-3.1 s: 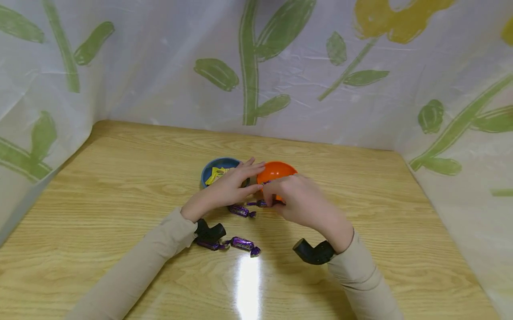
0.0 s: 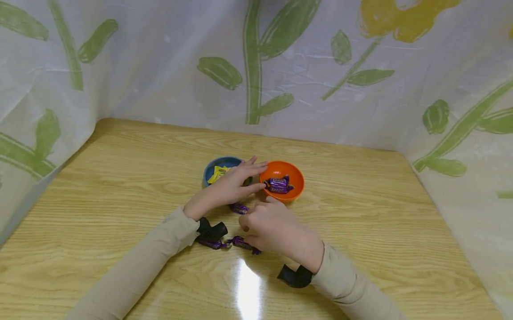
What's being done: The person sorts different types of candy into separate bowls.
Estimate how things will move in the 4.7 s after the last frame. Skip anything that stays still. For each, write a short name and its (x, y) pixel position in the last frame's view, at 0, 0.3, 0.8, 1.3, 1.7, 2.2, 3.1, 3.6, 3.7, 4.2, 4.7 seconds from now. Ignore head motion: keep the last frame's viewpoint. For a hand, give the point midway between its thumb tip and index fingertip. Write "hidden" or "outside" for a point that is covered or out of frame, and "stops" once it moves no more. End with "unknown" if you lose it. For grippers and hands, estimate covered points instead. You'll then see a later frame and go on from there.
purple wrapped candy: (244, 244) (243, 242) (242, 244) (250, 232) (271, 199) (278, 186) (276, 186) (279, 184) stops
right hand: (242, 236) (243, 245) (241, 244) (252, 233) (269, 202) (279, 188) (274, 192) (248, 203) (246, 210) (236, 217) (240, 221)

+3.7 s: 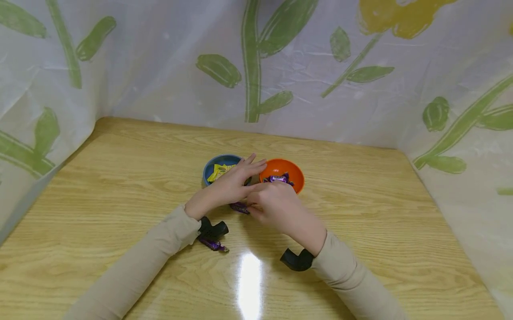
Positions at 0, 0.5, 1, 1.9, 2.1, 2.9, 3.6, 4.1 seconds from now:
purple wrapped candy: (240, 208) (238, 209) (240, 212) (275, 199) (289, 183) (279, 179) stops
right hand: (245, 207) (236, 215) (240, 219) (272, 203) (280, 188) (278, 177) (252, 192) (231, 243)

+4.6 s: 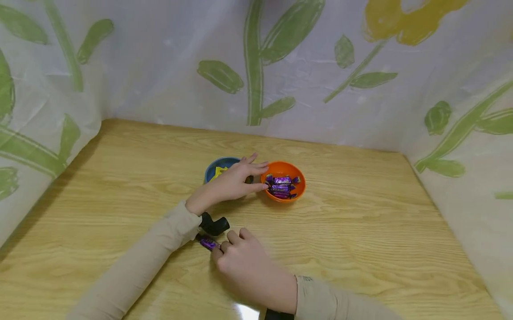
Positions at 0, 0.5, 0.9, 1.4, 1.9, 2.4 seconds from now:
purple wrapped candy: (208, 244) (208, 245) (218, 249) (233, 261) (252, 232) (282, 180)
right hand: (217, 256) (216, 255) (219, 258) (239, 262) (256, 233) (278, 184)

